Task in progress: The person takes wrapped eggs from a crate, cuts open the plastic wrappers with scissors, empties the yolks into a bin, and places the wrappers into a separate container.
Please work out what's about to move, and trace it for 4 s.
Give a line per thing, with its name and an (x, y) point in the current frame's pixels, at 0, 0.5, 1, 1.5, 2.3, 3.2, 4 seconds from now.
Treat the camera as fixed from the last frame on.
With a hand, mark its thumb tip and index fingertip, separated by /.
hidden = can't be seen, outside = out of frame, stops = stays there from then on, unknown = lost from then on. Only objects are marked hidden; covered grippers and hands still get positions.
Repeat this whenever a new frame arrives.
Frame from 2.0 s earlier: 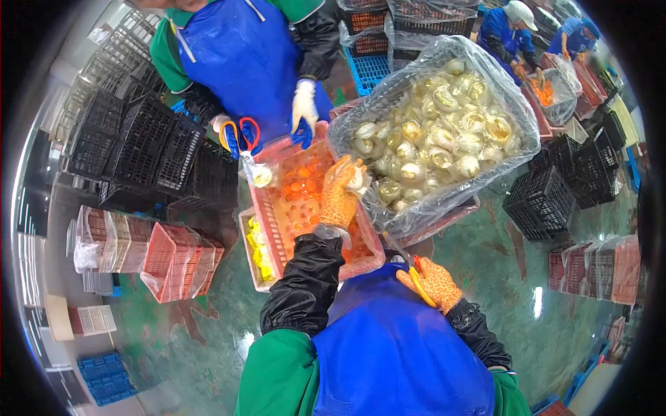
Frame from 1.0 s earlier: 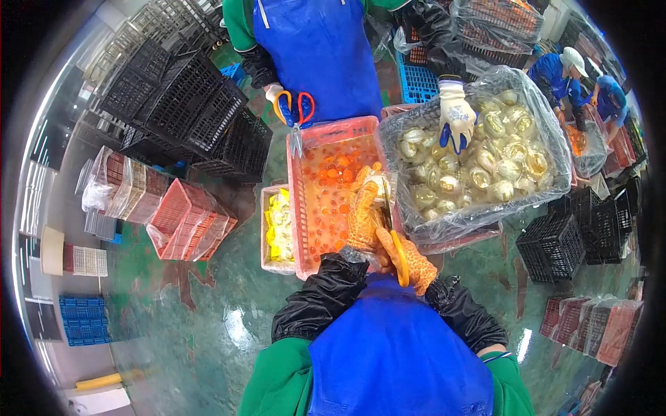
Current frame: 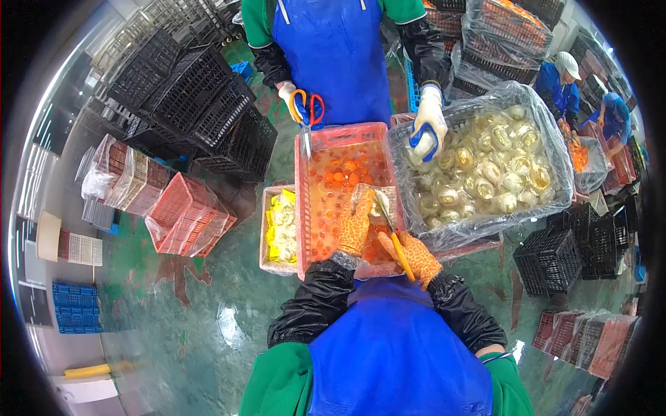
scissors with yellow and red handles: (395, 238) (391, 241) (391, 235) (399, 257) (446, 287) (440, 284) (433, 275)
plastic-wrapped egg: (377, 203) (364, 207) (344, 197) (261, 200) hidden hidden hidden
left hand: (365, 197)/(367, 193) (351, 196)/(355, 189) (348, 198)/(344, 186) (272, 203)/(265, 201) (455, 207)/(454, 188) (429, 214)/(432, 203) (396, 177)/(406, 170)
right hand: (382, 244)/(387, 242) (378, 243)/(384, 251) (377, 241)/(388, 255) (389, 264)/(398, 273) (433, 288)/(438, 300) (430, 287)/(435, 301) (418, 278)/(429, 278)

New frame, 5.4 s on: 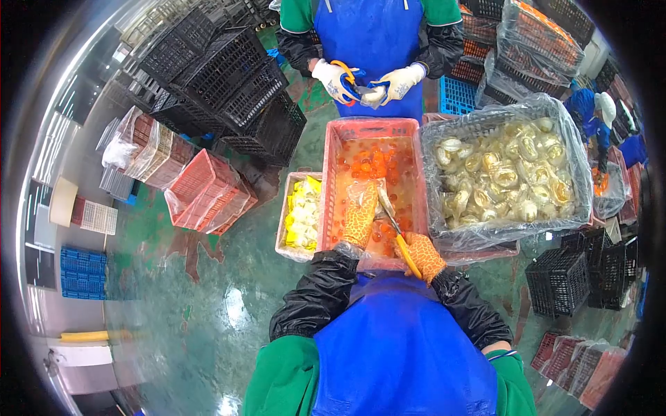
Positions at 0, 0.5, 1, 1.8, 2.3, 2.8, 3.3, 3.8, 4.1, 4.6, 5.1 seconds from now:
scissors with yellow and red handles: (400, 237) (405, 235) (408, 231) (404, 232) (414, 253) (436, 285) (460, 298) (464, 298) (470, 298) (451, 259) (434, 248)
plastic-wrapped egg: (373, 194) (370, 200) (366, 201) (363, 196) (292, 193) hidden hidden hidden hidden hidden hidden
plastic-wrapped egg: hidden hidden hidden hidden hidden hidden hidden hidden (464, 202) (431, 192) (416, 198)
left hand: (373, 190)/(378, 188) (372, 197)/(374, 192) (367, 200)/(367, 202) (365, 205)/(366, 198) (297, 198)/(291, 198) (452, 203)/(440, 198) (454, 207)/(444, 200) (467, 226)/(466, 217) (462, 204)/(459, 204) (422, 203)/(428, 191) (406, 206)/(415, 199)
right hand: (393, 240)/(396, 248) (389, 239)/(397, 247) (394, 233)/(406, 248) (393, 240)/(408, 237) (401, 261)/(413, 269) (428, 286)/(441, 292) (452, 298)/(460, 306) (459, 295)/(464, 304) (461, 297)/(466, 303) (436, 262)/(457, 247) (418, 248)/(432, 250)

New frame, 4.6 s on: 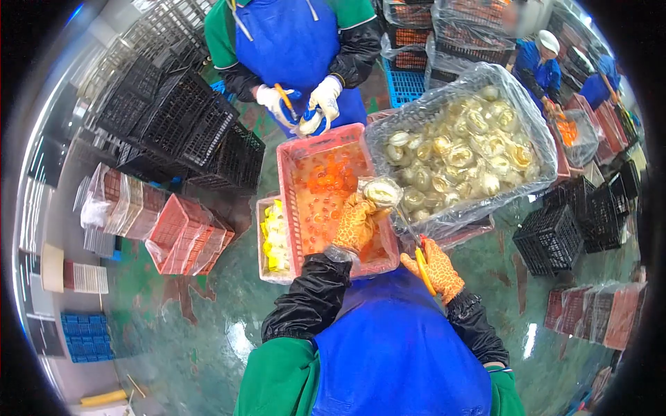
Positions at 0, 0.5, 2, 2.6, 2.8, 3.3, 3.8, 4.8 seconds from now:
scissors with yellow and red handles: (418, 252) (397, 246) (360, 239) (358, 242) (358, 241) (361, 237) (361, 239) (350, 242)
plastic-wrapped egg: (381, 192) (368, 202) (326, 212) (321, 212) (320, 211) (311, 209) (316, 216) (306, 218)
left hand: (374, 206)/(378, 192) (360, 212)/(367, 203) (311, 221)/(311, 216) (316, 207)/(322, 204) (316, 206)/(317, 205) (306, 208)/(312, 202) (318, 221)/(315, 218) (317, 242)/(315, 229)
right hand: (402, 259)/(423, 238) (379, 250)/(397, 248) (354, 247)/(379, 241) (350, 247)/(373, 244) (351, 247)/(374, 241) (349, 245)/(369, 246) (352, 248)/(376, 239) (341, 250)/(352, 256)

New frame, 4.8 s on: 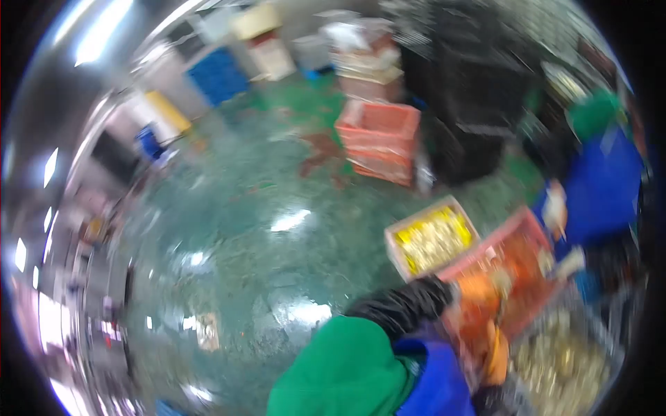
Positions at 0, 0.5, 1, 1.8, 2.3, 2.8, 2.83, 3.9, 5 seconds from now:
scissors with yellow and red handles: (496, 331) (494, 348) (490, 338) (482, 357) (471, 387) (469, 396) (470, 395) (481, 380) (491, 355)
plastic-wrapped egg: (501, 281) (496, 258) (505, 264) hidden hidden hidden hidden hidden hidden
plastic-wrapped egg: hidden hidden hidden hidden hidden hidden hidden (526, 328) (517, 315)
left hand: (484, 299)/(492, 292) (498, 268)/(500, 266) (507, 270)/(512, 274) (481, 247)/(483, 245) (547, 402)/(556, 387) outside/(545, 410) outside/(546, 411) (525, 319)/(530, 303) (525, 303)/(519, 311)
right hand: (490, 327)/(482, 335) (487, 343)/(481, 354) (487, 331)/(475, 343) (483, 351)/(466, 363) (477, 381)/(467, 388) (475, 391)/(465, 396) (475, 391)/(466, 397) (480, 372)/(486, 378) (490, 350)/(480, 354)

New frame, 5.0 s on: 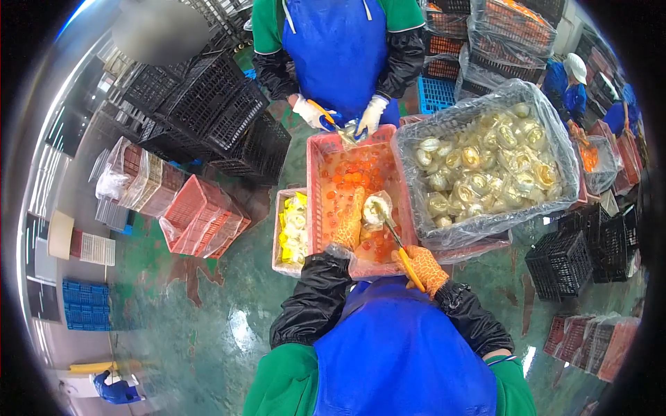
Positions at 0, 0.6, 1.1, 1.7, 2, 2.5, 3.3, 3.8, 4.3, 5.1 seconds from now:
scissors with yellow and red handles: (403, 252) (392, 243) (390, 240) (390, 241) (389, 234) (400, 248) (460, 284) (468, 281) (458, 276) (418, 248)
plastic-wrapped egg: (376, 209) (368, 209) (367, 212) (364, 206) (355, 205) (277, 215) hidden hidden hidden hidden
plastic-wrapped egg: hidden hidden hidden hidden hidden hidden hidden hidden (426, 199) (401, 204)
left hand: (365, 197)/(375, 203) (358, 201)/(363, 200) (358, 201)/(368, 200) (351, 208)/(360, 201) (352, 208)/(356, 200) (286, 225)/(283, 216) (494, 203)/(486, 170) (467, 176)/(457, 164) (426, 203)/(435, 186) (393, 202)/(401, 194)
right hand: (393, 253)/(396, 261) (378, 247)/(386, 252) (378, 243)/(383, 251) (392, 221)/(382, 262) (381, 237)/(387, 255) (400, 250)/(397, 273) (452, 279)/(448, 298) (461, 278)/(457, 298) (450, 273)/(449, 296) (402, 248)/(417, 243)

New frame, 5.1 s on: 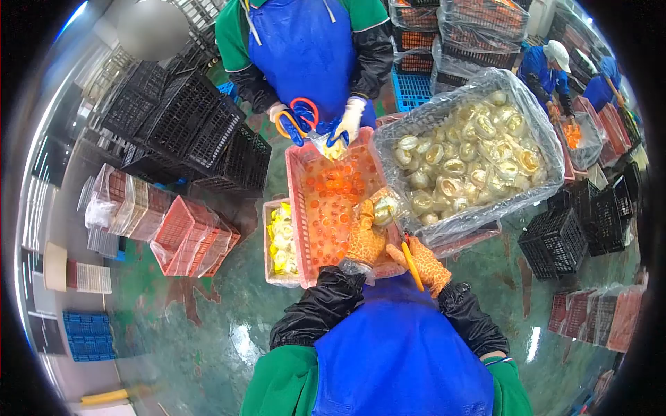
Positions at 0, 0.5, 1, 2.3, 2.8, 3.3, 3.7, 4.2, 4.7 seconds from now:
scissors with yellow and red handles: (406, 250) (388, 246) (378, 252) (376, 241) (373, 242) (379, 243) (383, 242) (391, 252) (405, 273)
plastic-wrapped egg: (384, 208) (370, 211) (358, 222) (353, 213) (343, 214) (341, 216) (346, 213) (267, 215) hidden
left hand: (376, 206)/(383, 198) (356, 210)/(366, 205) (345, 215)/(357, 213) (334, 216)/(332, 202) (330, 211)/(331, 204) (341, 212)/(348, 213) (341, 214)/(345, 209) (270, 216)/(266, 211) (376, 205)/(371, 195)
right hand: (389, 251)/(404, 244) (386, 272)/(380, 245) (368, 256)/(377, 264) (364, 259)/(361, 245) (360, 247)/(366, 259) (366, 257)/(372, 257) (374, 240)/(379, 266) (383, 257)/(389, 273) (393, 276)/(401, 283)

